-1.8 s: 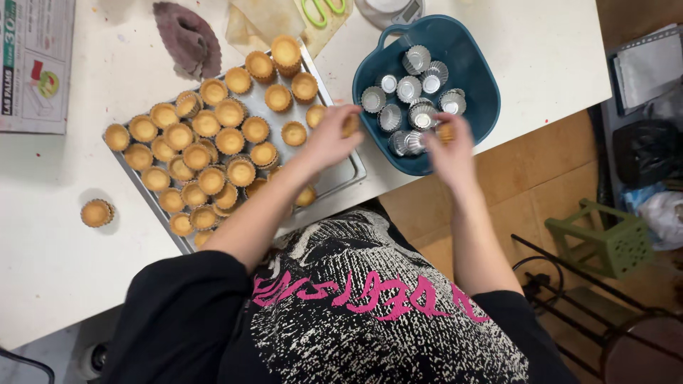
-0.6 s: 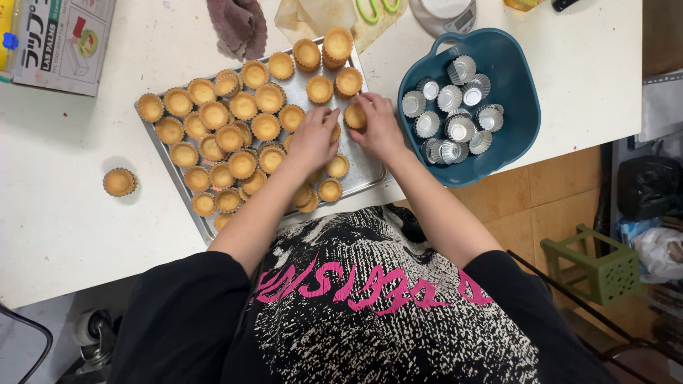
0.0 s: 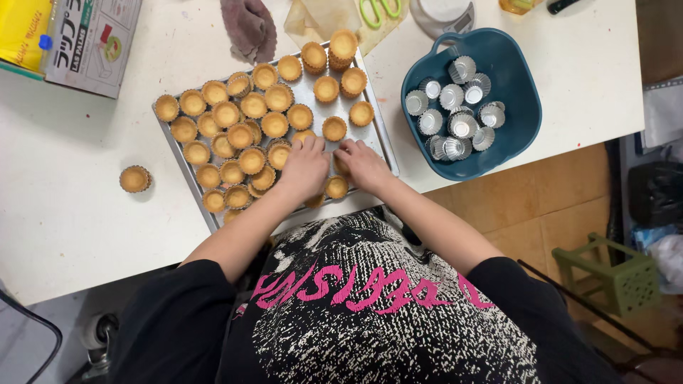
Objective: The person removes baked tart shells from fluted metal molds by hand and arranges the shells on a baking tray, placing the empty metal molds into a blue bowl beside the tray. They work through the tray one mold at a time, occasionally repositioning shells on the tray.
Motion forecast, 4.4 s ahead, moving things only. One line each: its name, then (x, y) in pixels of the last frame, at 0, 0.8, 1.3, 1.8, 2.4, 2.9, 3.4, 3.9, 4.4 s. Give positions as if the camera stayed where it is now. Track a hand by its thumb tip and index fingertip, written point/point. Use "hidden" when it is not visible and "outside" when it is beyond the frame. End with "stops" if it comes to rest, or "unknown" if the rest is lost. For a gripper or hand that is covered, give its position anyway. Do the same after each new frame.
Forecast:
golden tart shell: hidden hidden (402, 111) (335, 128) stops
golden tart shell: (341, 163) (439, 170) (494, 125) (367, 126) (355, 116) (360, 111) stops
fluted metal mold: hidden (329, 137) (412, 100) hidden hidden hidden hidden hidden hidden
fluted metal mold: hidden (430, 153) (478, 114) hidden hidden hidden hidden hidden hidden
golden tart shell: hidden hidden hidden hidden hidden hidden (307, 185) (316, 176) (367, 130)
golden tart shell: (336, 188) (336, 188) (336, 188) (336, 188) (336, 188) (334, 187) (337, 183) (410, 162) (495, 136)
fluted metal mold: hidden hidden hidden hidden hidden hidden hidden (320, 160) (428, 117)
fluted metal mold: hidden hidden hidden hidden hidden hidden hidden (391, 172) (476, 138)
left hand: (319, 171)/(321, 159) (314, 129)/(335, 122) (415, 115)/(406, 105) (331, 143)/(323, 102) (335, 144)/(329, 110) (307, 194)/(310, 173) (311, 194)/(305, 167) (304, 152)/(326, 144) (375, 134)/(374, 118)
right hand: (349, 176)/(336, 152) (455, 152)/(423, 138) (471, 123)/(484, 109) (359, 140)/(359, 110) (353, 135)/(349, 100) (341, 202)/(329, 171) (343, 193)/(338, 168) (409, 169)/(383, 155) (478, 129)/(482, 122)

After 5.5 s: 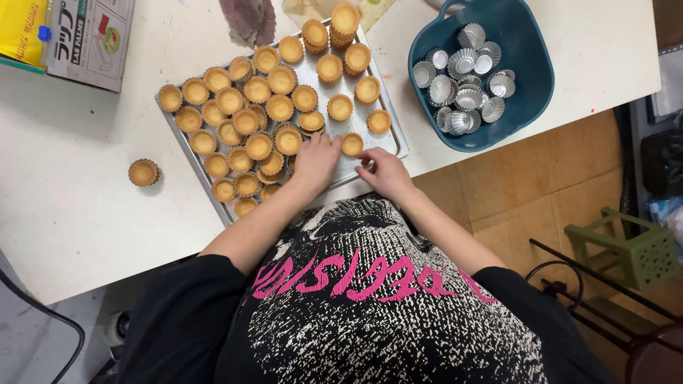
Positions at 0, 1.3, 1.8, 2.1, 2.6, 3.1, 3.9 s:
golden tart shell: hidden (303, 156) (393, 92) (341, 155) (362, 145) (351, 146) (351, 146)
golden tart shell: hidden hidden (517, 109) (389, 142) (378, 121) stops
fluted metal mold: hidden (381, 151) (487, 110) hidden hidden hidden hidden
left hand: (327, 160)/(335, 138) (291, 131)/(314, 129) (412, 103)/(410, 96) (345, 166)/(342, 134) (360, 157)/(363, 126) (306, 152)/(284, 120) (304, 148)/(281, 117)
right hand: (358, 171)/(360, 159) (399, 148)/(370, 133) (492, 99)/(501, 96) (382, 154)/(389, 125) (375, 134)/(379, 104) (339, 153)/(339, 137) (316, 142)/(318, 135)

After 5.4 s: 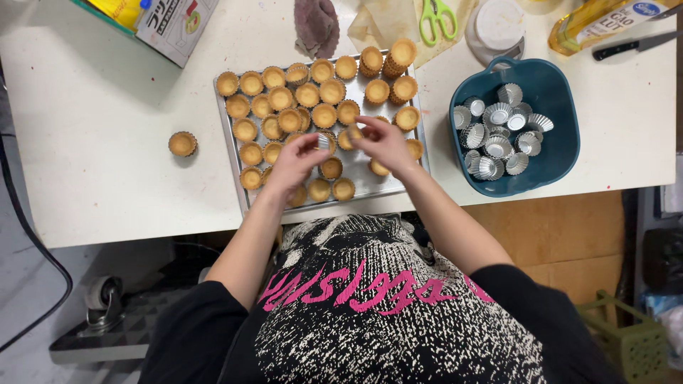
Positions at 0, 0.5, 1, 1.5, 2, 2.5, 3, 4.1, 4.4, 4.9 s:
golden tart shell: hidden (374, 149) (374, 145) (384, 170) (386, 172) hidden hidden (383, 168) (383, 168) hidden
golden tart shell: (353, 134) (454, 181) (442, 172) (410, 152) (411, 152) (411, 150) (411, 150) (411, 150) (411, 150) hidden
fluted metal mold: (322, 142) (388, 155) hidden hidden hidden hidden hidden hidden hidden hidden
golden tart shell: hidden hidden hidden (319, 149) (319, 149) (326, 149) (324, 144) (384, 143) (372, 170) (381, 171)
golden tart shell: hidden hidden hidden (346, 143) (346, 143) (346, 143) (343, 143) (487, 166) (415, 156) (409, 153)
left hand: (329, 151)/(324, 133) (387, 149)/(395, 144) (386, 153)/(380, 132) (382, 184)/(387, 154) (381, 186)/(390, 155) (335, 161)/(320, 128) (327, 159)/(316, 130) (388, 157)/(394, 133) (374, 182)/(376, 151) (380, 187)/(382, 159)
right hand: (356, 143)/(358, 121) (465, 163)/(441, 158) (433, 176)/(435, 163) (400, 165)/(412, 136) (398, 168)/(417, 137) (352, 166)/(353, 142) (346, 156)/(350, 134) (469, 173)/(477, 159) (406, 169)/(416, 142) (401, 171)/(415, 140)

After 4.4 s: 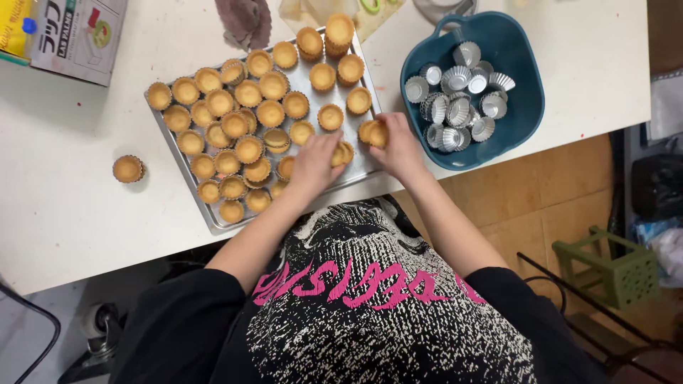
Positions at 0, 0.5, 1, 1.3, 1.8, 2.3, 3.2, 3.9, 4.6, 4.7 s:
golden tart shell: hidden (273, 114) (279, 128) (282, 138) (290, 156) (401, 113) (328, 77) (321, 72) stops
golden tart shell: (296, 105) (296, 105) (296, 105) (342, 109) (425, 117) (515, 126) (353, 71) (350, 65) stops
fluted metal mold: hidden hidden hidden hidden (383, 152) (480, 128) hidden hidden hidden hidden
left hand: (343, 167)/(339, 134) (350, 172)/(346, 142) (292, 126)/(267, 95) (293, 125)/(273, 96) (287, 130)/(310, 125) (417, 126)/(414, 106) (338, 97)/(326, 61) (293, 104)/(278, 69) (266, 120)/(240, 97) (265, 116)/(239, 94)
right hand: (373, 148)/(378, 118) (369, 151)/(377, 117) (310, 127)/(306, 97) (304, 109)/(304, 94) (403, 152)/(371, 136) (499, 112)/(503, 107) (347, 89)/(360, 49) (333, 112)/(337, 86) (305, 115)/(310, 103) (302, 103)/(303, 95)

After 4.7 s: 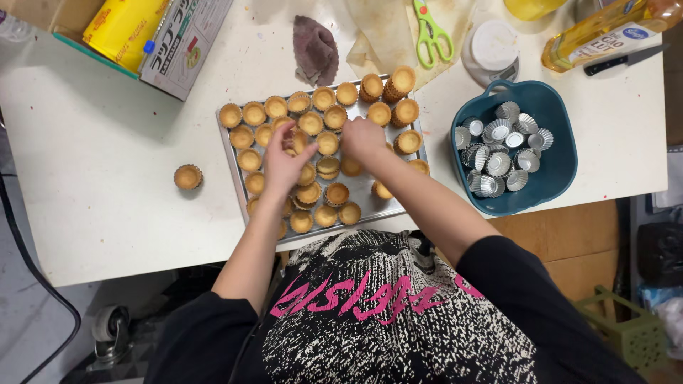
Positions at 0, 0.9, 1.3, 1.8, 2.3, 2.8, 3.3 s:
golden tart shell: (298, 141) (368, 156) (398, 163) (409, 171) (492, 160) (364, 193) (384, 220)
golden tart shell: hidden hidden (480, 204) (476, 185) (499, 209) (420, 199) (404, 195)
fluted metal mold: hidden (313, 152) (414, 172) (421, 168) hidden hidden hidden
fluted metal mold: hidden (365, 141) (476, 186) hidden hidden hidden hidden
left hand: (315, 145)/(294, 123) (300, 143)/(312, 136) (417, 159)/(420, 159) (418, 146)/(431, 163) (502, 169)/(496, 149) (369, 202)/(371, 175) (386, 236)/(394, 210)
right hand: (346, 136)/(348, 130) (365, 150)/(358, 135) (496, 188)/(473, 174) (465, 181)/(463, 174) (511, 193)/(501, 193) (412, 209)/(422, 183) (396, 206)/(406, 184)

